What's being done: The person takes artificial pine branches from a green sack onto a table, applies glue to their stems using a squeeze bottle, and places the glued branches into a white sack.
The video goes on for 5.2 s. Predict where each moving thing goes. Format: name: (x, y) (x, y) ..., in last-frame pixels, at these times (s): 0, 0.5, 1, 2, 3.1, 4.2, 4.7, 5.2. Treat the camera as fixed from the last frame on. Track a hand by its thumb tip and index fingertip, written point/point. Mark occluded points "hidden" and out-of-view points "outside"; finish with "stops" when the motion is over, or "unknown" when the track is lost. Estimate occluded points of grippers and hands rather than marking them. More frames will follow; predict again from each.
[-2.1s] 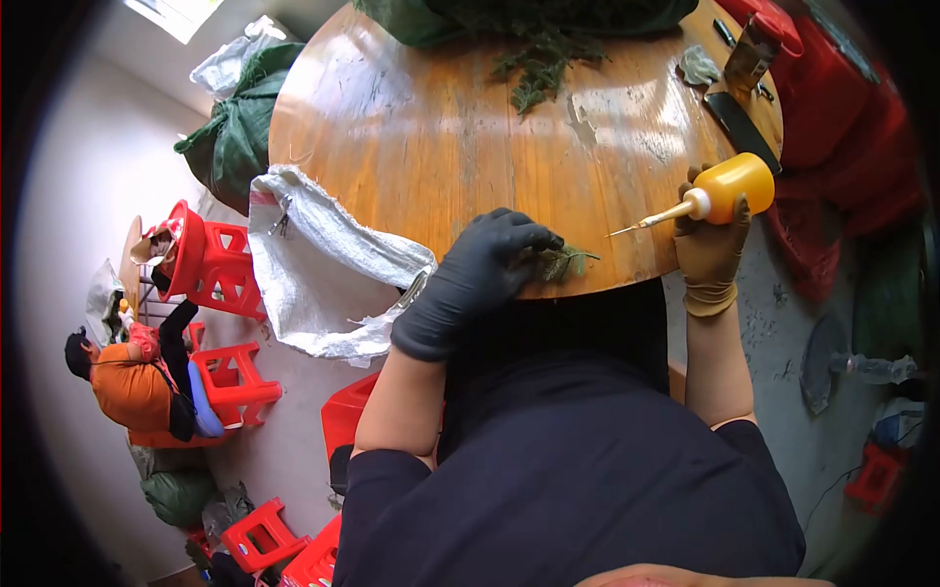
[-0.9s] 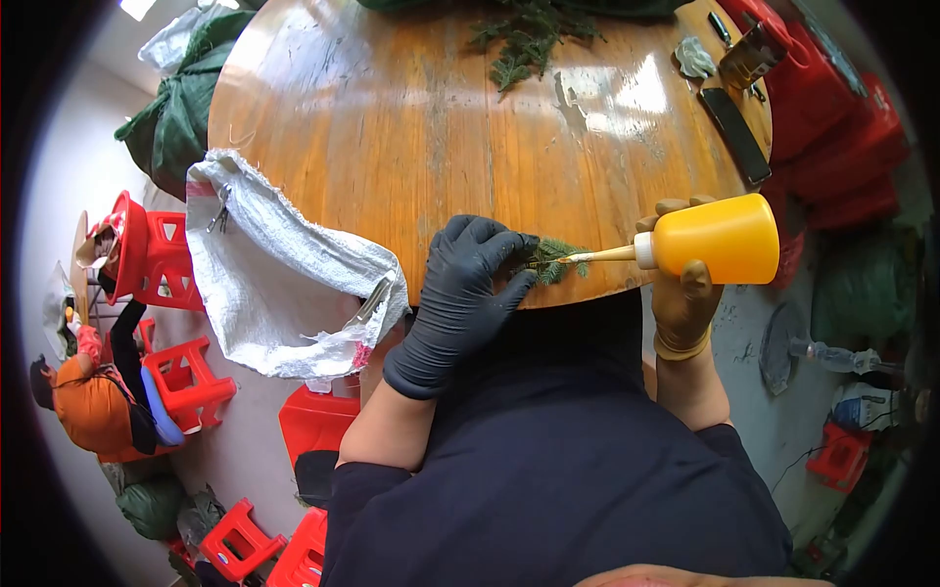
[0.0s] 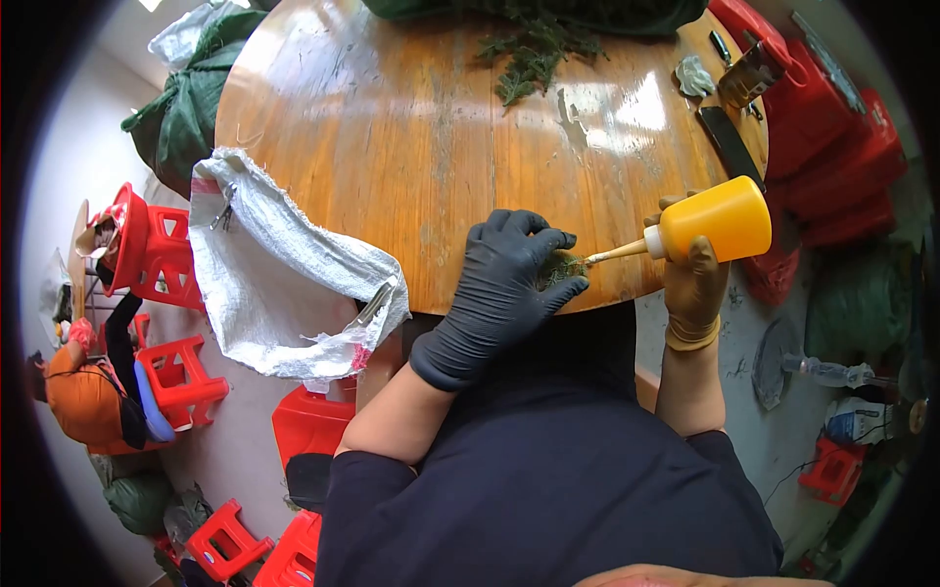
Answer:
yellow squeeze glue bottle: (711, 225) (721, 208) (735, 205) (742, 208) (699, 222) (719, 233) (698, 223) (710, 226)
artificial pine branch: hidden hidden hidden (520, 134) (533, 253) stops
artificial pine branch: hidden hidden hidden (539, 98) (479, 203) stops
left hand: (569, 279)/(564, 243) (568, 277)/(566, 249) (540, 282)/(544, 252) (516, 187)/(531, 167) (510, 272)/(504, 242) stops
right hand: (701, 241)/(693, 193) (716, 220)/(704, 184) (740, 215)/(715, 185) (745, 216)/(721, 188) (688, 234)/(676, 196) (705, 240)/(704, 206) (682, 234)/(673, 193) (696, 237)/(691, 200)

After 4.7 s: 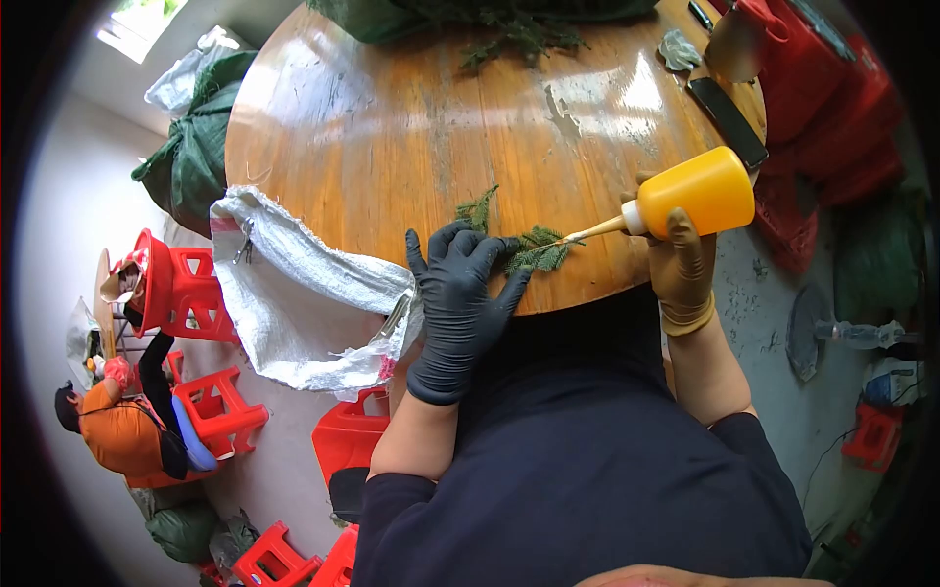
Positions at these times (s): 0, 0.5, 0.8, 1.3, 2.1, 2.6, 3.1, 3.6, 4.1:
yellow squeeze glue bottle: (693, 197) (709, 198) (730, 188) (728, 171) (731, 176) (727, 178) (675, 158) (657, 152) (674, 157)
artificial pine branch: (539, 249) (538, 250) (551, 252) (279, 298) hidden hidden hidden hidden hidden
artificial pine branch: (474, 208) (474, 208) (474, 208) (474, 208) (543, 251) (539, 237) (535, 233) stops
left hand: (519, 271)/(508, 246) (519, 269)/(506, 244) (521, 269)/(511, 251) (287, 328)/(270, 323) (528, 295)/(533, 249) (518, 259)/(513, 236) stops
right hand: (677, 210)/(665, 171) (695, 211)/(686, 175) (730, 197)/(711, 167) (740, 179)/(716, 148) (739, 186)/(711, 152) (733, 190)/(707, 154) (666, 174)/(644, 138) (642, 172)/(627, 134) (655, 171)/(647, 140)

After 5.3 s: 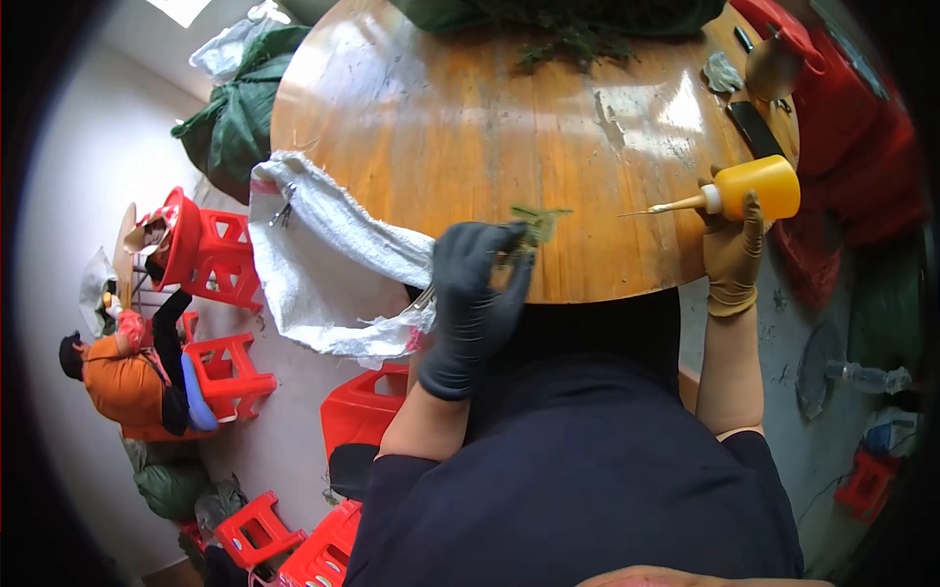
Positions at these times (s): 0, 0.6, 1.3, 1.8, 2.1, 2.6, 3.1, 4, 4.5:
yellow squeeze glue bottle: (754, 191) (758, 192) (769, 184) (768, 181) (768, 188) (770, 196) (769, 199) (761, 194) (714, 198)
bunch of artificial pine branches: hidden hidden hidden (583, 4) (550, 65) (553, 73) stops
artificial pine branch: hidden hidden hidden hidden hidden hidden (521, 189) (565, 257) (570, 258)
left hand: (521, 254)/(516, 231) (538, 126)/(536, 82) outside (623, 16)/(624, 11) (596, 74)/(600, 46) (485, 185)/(478, 162) (530, 232)/(511, 183) (558, 266)/(545, 219) (567, 272)/(559, 237)
right hand: (751, 195)/(737, 164) (757, 203)/(737, 177) (782, 195)/(748, 170) (782, 193)/(746, 169) (781, 198)/(744, 171) (782, 205)/(751, 175) (782, 206)/(748, 170) (775, 203)/(748, 172) (714, 217)/(694, 174)

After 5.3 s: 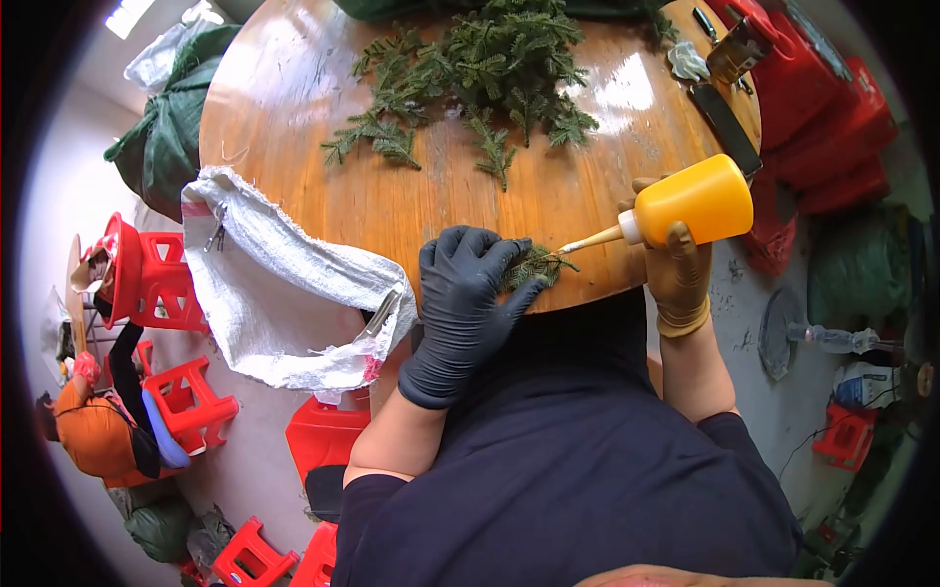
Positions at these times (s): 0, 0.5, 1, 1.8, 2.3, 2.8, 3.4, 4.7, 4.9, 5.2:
yellow squeeze glue bottle: (690, 204) (712, 224) (713, 236) (751, 225) (725, 191) (730, 196) (732, 193) (684, 198) (694, 197) (707, 193)
artificial pine branch: (535, 266) (539, 270) (539, 268) (517, 279) hidden hidden hidden hidden hidden hidden
artificial pine branch: (392, 142) (392, 142) (392, 142) (392, 142) (392, 142) (463, 208) (528, 258) (532, 248) (535, 247) (540, 245)
left hand: (532, 282)/(521, 247) (536, 280)/(521, 254) (536, 279)/(521, 253) (503, 294)/(493, 269) (358, 252)/(343, 212) (486, 249)/(494, 226) (503, 269)/(504, 232) (487, 253)/(501, 240) stops
right hand: (679, 225)/(661, 176) (694, 252)/(680, 192) (691, 262)/(685, 202) (746, 235)/(732, 192) (723, 203)/(700, 167) (733, 209)/(708, 169) (730, 205)/(715, 169) (666, 224)/(651, 172) (675, 216)/(668, 171) (697, 211)/(683, 170)

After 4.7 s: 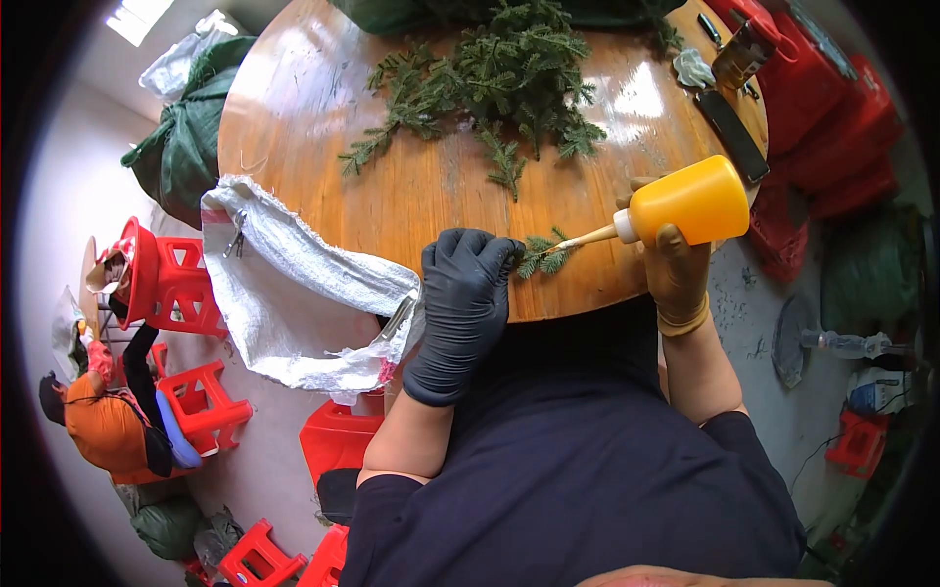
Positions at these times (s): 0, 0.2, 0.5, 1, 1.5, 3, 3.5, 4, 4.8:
yellow squeeze glue bottle: (686, 204) (696, 203) (710, 199) (732, 197) (735, 201) (735, 198) (723, 207) (687, 206) (727, 210)
artificial pine branch: (505, 164) (505, 164) (505, 164) (505, 164) (505, 164) (505, 164) (544, 264) stops
left hand: (498, 260)/(511, 248) (499, 260)/(514, 249) (502, 259)/(515, 249) (492, 257)/(503, 248) (329, 297)/(336, 266) (516, 284)/(505, 247) (549, 282)/(545, 241) (547, 283)/(542, 244) (549, 281)/(540, 249)
right hand: (668, 230)/(654, 180) (678, 222)/(671, 179) (700, 217)/(687, 177) (728, 212)/(711, 176) (734, 216)/(717, 177) (740, 215)/(714, 179) (720, 223)/(699, 183) (668, 232)/(654, 180) (717, 226)/(705, 187)

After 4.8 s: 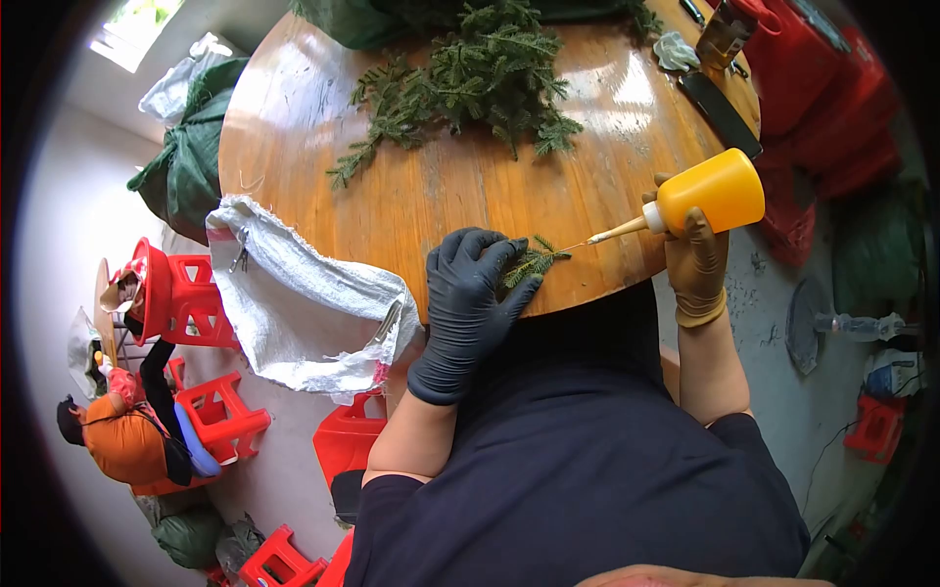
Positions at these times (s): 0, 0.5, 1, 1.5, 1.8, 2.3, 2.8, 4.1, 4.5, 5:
yellow squeeze glue bottle: (708, 194) (715, 182) (723, 184) (714, 183) (704, 187) (652, 199) (671, 193) (716, 186) stops
artificial pine branch: (533, 263) (293, 303) hidden hidden hidden hidden hidden hidden hidden hidden
artificial pine branch: (352, 161) (352, 161) (364, 154) (518, 269) (519, 268) (514, 266) (518, 263) hidden hidden hidden
artificial pine branch: hidden hidden hidden hidden hidden hidden hidden hidden (505, 153) (520, 231)
left hand: (529, 278)/(517, 248) (320, 315)/(286, 297) (366, 166)/(348, 144) (513, 290)/(513, 245) (519, 292)/(510, 243) (517, 286)/(513, 249) (520, 286)/(513, 250) (474, 235)/(472, 191) (509, 205)/(504, 175) (510, 248)/(506, 205)
right hand: (696, 211)/(684, 171) (709, 190)/(696, 158) (719, 194)/(700, 159) (706, 195)/(694, 164) (701, 203)/(679, 166) (642, 222)/(619, 177) (653, 213)/(642, 172) (713, 198)/(690, 166) (717, 198)/(695, 167) (722, 198)/(697, 165)

